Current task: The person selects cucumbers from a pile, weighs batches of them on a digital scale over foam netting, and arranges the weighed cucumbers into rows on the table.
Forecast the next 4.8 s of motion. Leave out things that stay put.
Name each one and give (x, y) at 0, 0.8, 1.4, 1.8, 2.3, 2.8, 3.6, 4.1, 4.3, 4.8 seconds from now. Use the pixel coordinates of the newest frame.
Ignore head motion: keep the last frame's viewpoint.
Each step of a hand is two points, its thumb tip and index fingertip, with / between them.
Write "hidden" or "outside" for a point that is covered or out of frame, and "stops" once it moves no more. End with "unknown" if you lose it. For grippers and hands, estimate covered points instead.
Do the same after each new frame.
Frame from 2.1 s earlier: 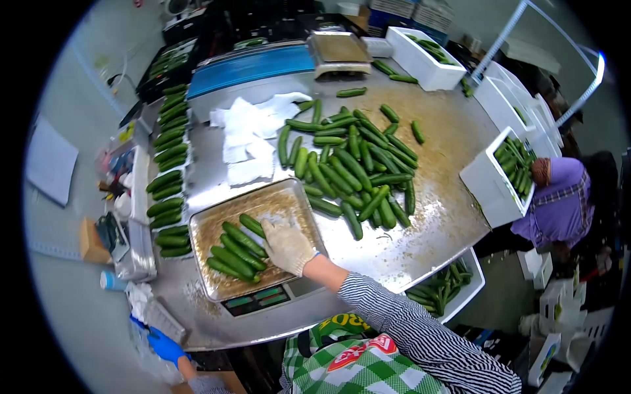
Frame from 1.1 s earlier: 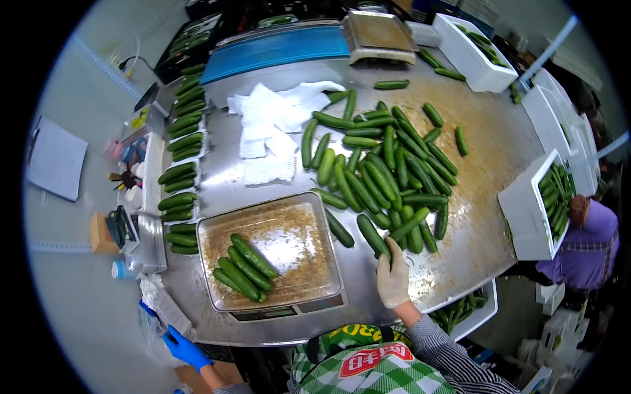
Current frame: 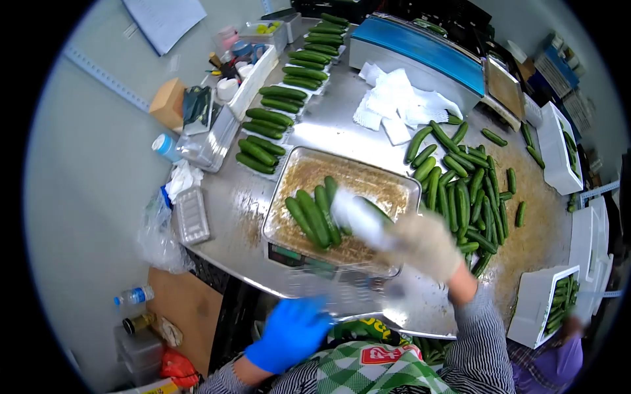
dark green cucumber: (375, 211) (375, 211) (369, 205) (380, 214) (422, 252) stops
white foam net: (361, 219) (332, 340) (339, 342) (345, 331) (369, 320) (381, 317) (372, 320) (389, 316) (391, 311) (386, 308)
slender green cucumber: (481, 241) (481, 241) (481, 241) (481, 241) (481, 241) (475, 249) (450, 240) stops
left hand: (320, 325)/(323, 317) (306, 367)/(313, 364) (312, 365)/(319, 359) (318, 357)/(325, 350) (339, 340)/(353, 335) (355, 338)/(367, 332) (342, 340)/(353, 325) (364, 334)/(387, 318) (368, 329)/(390, 313) (361, 326)/(382, 310)
right hand: (384, 247)/(386, 236) (341, 335)/(339, 321) (369, 213)/(372, 198) (385, 224)/(393, 224) (429, 261)/(429, 259) (452, 246)/(460, 254) (441, 260)/(446, 248) (457, 234)/(468, 226) (466, 216)/(473, 212) (452, 224)/(457, 217)

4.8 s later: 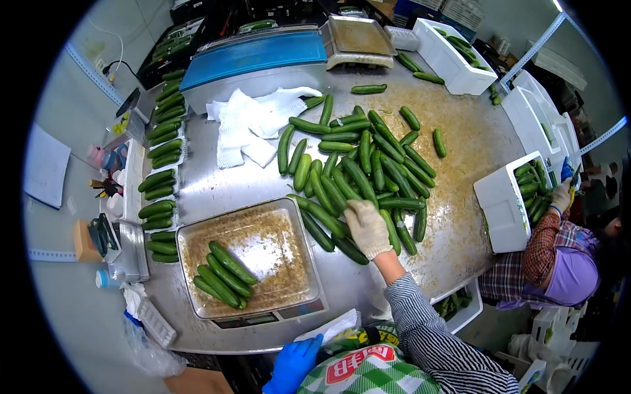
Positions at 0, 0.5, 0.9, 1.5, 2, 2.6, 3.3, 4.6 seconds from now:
white foam net: (330, 327) (309, 330) (274, 372) outside outside (180, 385) (154, 367) (196, 259)
slightly curved cucumber: hidden (357, 213) (258, 255) (261, 244) (261, 244) (261, 244) (235, 242) (253, 254)
green cucumber: (210, 290) (210, 290) (210, 290) (210, 290) (210, 290) (253, 247) (234, 228) (245, 237)
dark green cucumber: (234, 263) (234, 263) (234, 263) (234, 263) (234, 263) (234, 263) (227, 255) (261, 258)
left hand: (312, 355)/(320, 335) (309, 355)/(312, 337) (306, 371)/(309, 355) (297, 393)/(300, 385) outside/(267, 387) (233, 382)/(230, 375) (207, 375)/(200, 369) (246, 278)/(250, 263)
right hand: (349, 214)/(352, 203) (341, 213)/(343, 209) (270, 296)/(273, 279) (300, 376)/(304, 363) (237, 345)/(233, 333) (263, 275)/(269, 254) (235, 272)/(240, 231) (259, 247)/(257, 224)

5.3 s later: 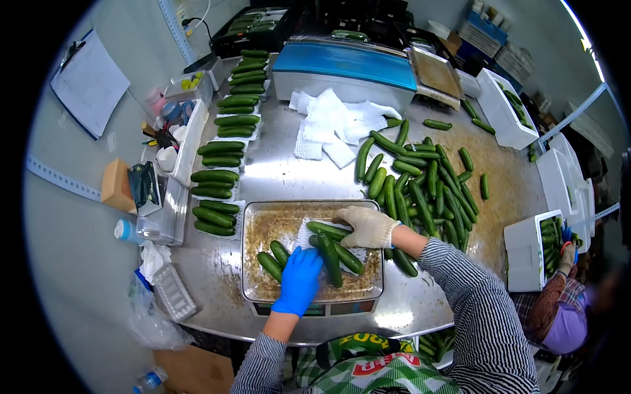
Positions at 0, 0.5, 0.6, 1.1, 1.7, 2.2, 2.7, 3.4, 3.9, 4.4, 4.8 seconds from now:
white foam net: (308, 234) (330, 256) (330, 256) (330, 256) (330, 256) (330, 256) (330, 256) (330, 256) (318, 244) (250, 268) (190, 282)
slightly curved cucumber: (346, 256) (346, 256) (346, 256) (339, 249) (328, 245) (330, 245) (330, 245) hidden hidden (276, 245) hidden
green cucumber: (329, 231) (338, 233) (338, 233) (338, 233) (338, 233) (338, 233) (338, 233) (338, 233) (335, 221) (275, 225) (196, 250)
light green cucumber: (271, 266) (271, 266) (271, 266) (271, 266) (271, 266) (271, 266) (281, 286) (333, 247) (324, 244) (267, 255) (191, 269)
green cucumber: (281, 254) (281, 254) (281, 254) (281, 254) (281, 254) (281, 254) (281, 273) (337, 234) (332, 231) (272, 238) (193, 257)
dark green cucumber: (330, 259) (330, 253) (327, 254) (332, 257) (331, 258) (326, 257) (326, 257) (326, 257) (322, 257) (274, 267) (197, 279)
left hand: (316, 270)/(321, 259) (317, 268)/(318, 265) (317, 266)/(319, 264) (314, 271)/(316, 271) (319, 270)/(316, 268) (268, 291)/(255, 265) (268, 282)/(281, 253) (297, 239)/(279, 207) (302, 226)/(299, 209) (249, 233)/(241, 220) (179, 255)/(179, 251)
right hand: (343, 239)/(340, 218) (345, 283)/(346, 261) (344, 282)/(344, 261) (360, 259)/(367, 246) (344, 267)/(352, 236) (347, 285)/(357, 256) (291, 302)/(290, 270) (368, 256)/(386, 227) (351, 246)/(372, 223) (292, 251)/(307, 230) (196, 262)/(209, 248)

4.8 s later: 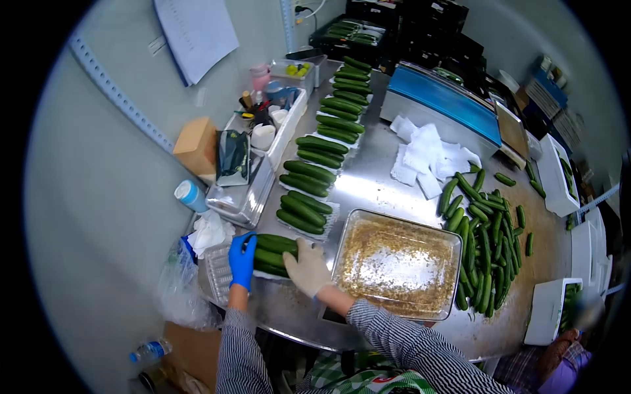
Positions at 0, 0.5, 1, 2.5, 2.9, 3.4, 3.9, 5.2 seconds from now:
white foam net: (270, 272) (286, 264) (282, 253) stops
green cucumber: (278, 239) (290, 235) (287, 230) (287, 230) (287, 230) hidden hidden hidden
light green cucumber: (270, 258) (289, 256) (283, 245) stops
green cucumber: (275, 246) (290, 245) (286, 235) stops
dark green cucumber: (270, 269) (289, 264) (283, 256) stops
large thick cucumber: (310, 171) (310, 171) (310, 171) (376, 272) (417, 308) (478, 371) hidden hidden
left hand: (254, 239)/(253, 234) (293, 265)/(277, 232) (298, 271)/(292, 236) (358, 277)/(369, 281) (415, 323)/(420, 321) (461, 345)/(463, 341) (394, 279)/(397, 277) (299, 154)/(292, 157)
right hand: (288, 254)/(302, 242) (306, 219)/(336, 213) (304, 207)/(326, 210) (425, 279)/(422, 246) (473, 310)/(470, 291) (514, 357)/(508, 353) (527, 350)/(526, 345) (329, 164)/(332, 180)

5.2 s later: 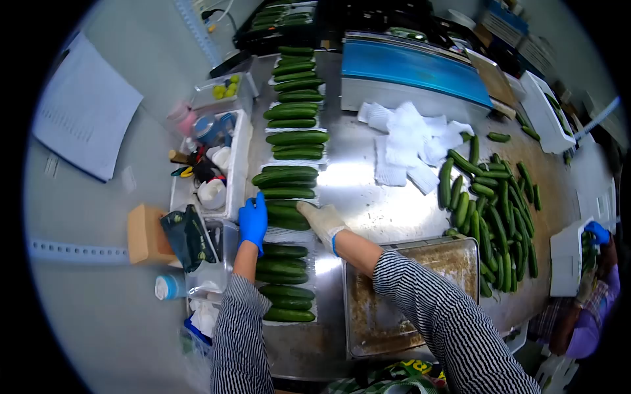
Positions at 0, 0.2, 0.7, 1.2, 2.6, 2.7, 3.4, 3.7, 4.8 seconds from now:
cucumbers on foam net: (287, 215) (302, 209) (430, 297) stops
straight green cucumber: hidden hidden hidden hidden (446, 356) (434, 360) (429, 316) (429, 316) (441, 331)
left hand: (261, 196)/(255, 198) (266, 194)/(264, 190) (415, 304)/(396, 284) (394, 316)/(375, 297) (431, 358)/(437, 354) (406, 363)/(414, 362) outside/(290, 388) (300, 393)/(289, 387) (433, 340)/(439, 324)
right hand: (299, 204)/(310, 216) (330, 203)/(348, 211) (471, 288)/(472, 276) (511, 212)/(511, 207) (465, 367)/(467, 350) (461, 365)/(459, 350) (496, 320)/(500, 309) (494, 324)/(496, 317) (489, 318)/(486, 307)

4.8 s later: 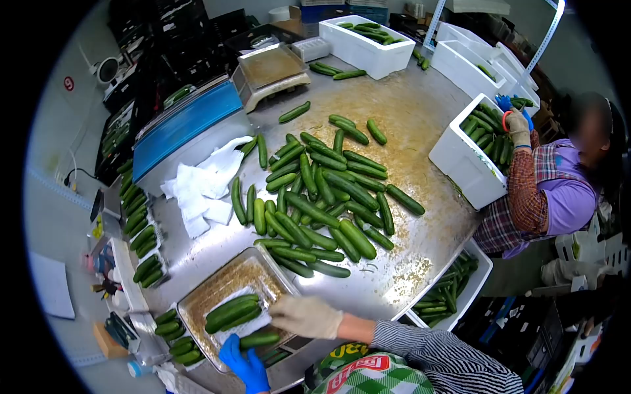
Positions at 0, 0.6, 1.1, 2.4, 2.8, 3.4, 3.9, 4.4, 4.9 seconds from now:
straight green cucumber: (256, 340) (301, 318) (310, 308) (320, 382) (326, 378) (307, 359) (262, 310) hidden hidden
curved green cucumber: hidden hidden (337, 176) (259, 346) (259, 346) (259, 346) (262, 340) (282, 338) (357, 273)
left hand: (250, 349)/(234, 335) (302, 322)/(290, 308) (313, 315)/(302, 301) (327, 392)/(306, 380) (330, 393)/(310, 382) (309, 375)/(293, 363) (252, 356)/(244, 343) (266, 354)/(251, 340) (324, 329)/(320, 315)
right hand: (278, 320)/(279, 307) (341, 182)/(344, 174) (338, 177)/(340, 166) (288, 333)/(283, 327) (309, 329)/(304, 325) (305, 360)/(297, 345) (248, 319)/(242, 302) (301, 336)/(290, 317) (335, 237)/(343, 224)

